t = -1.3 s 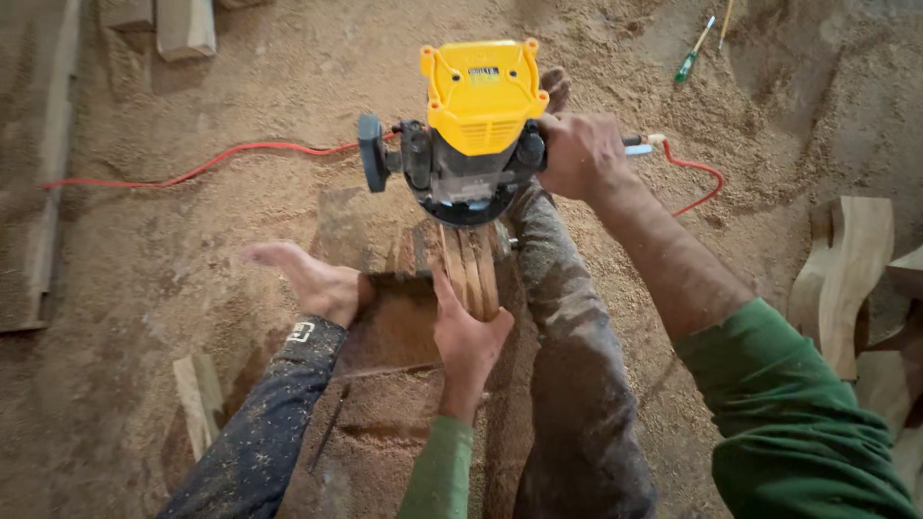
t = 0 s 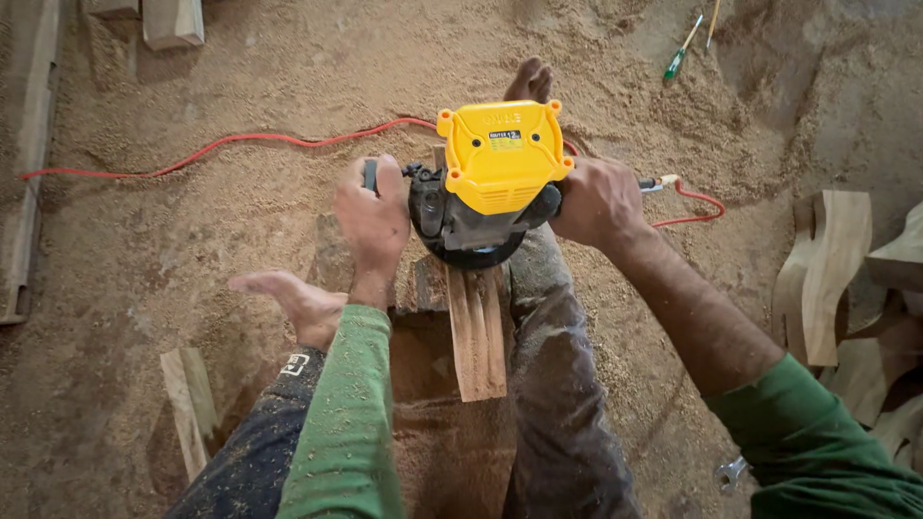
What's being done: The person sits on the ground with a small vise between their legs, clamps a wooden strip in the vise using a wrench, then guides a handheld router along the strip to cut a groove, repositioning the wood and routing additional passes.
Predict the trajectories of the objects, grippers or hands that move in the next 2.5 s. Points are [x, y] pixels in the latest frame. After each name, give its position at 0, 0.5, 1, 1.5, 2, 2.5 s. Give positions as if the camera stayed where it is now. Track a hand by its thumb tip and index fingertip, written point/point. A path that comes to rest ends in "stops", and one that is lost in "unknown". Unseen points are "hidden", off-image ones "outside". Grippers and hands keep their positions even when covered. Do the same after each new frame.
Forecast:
yellow and black handheld router: [490, 182] [488, 176] [485, 172] [488, 158] [486, 135] [482, 101]
left hand: [384, 158]/[384, 178] [383, 152]/[388, 173] [378, 140]/[379, 151] [374, 125]/[382, 137] [368, 105]/[374, 119] [362, 75]/[371, 100]
right hand: [529, 184]/[555, 184] [534, 179]/[560, 180] [536, 165]/[557, 169] [531, 151]/[559, 160] [524, 130]/[554, 139] [526, 106]/[554, 114]

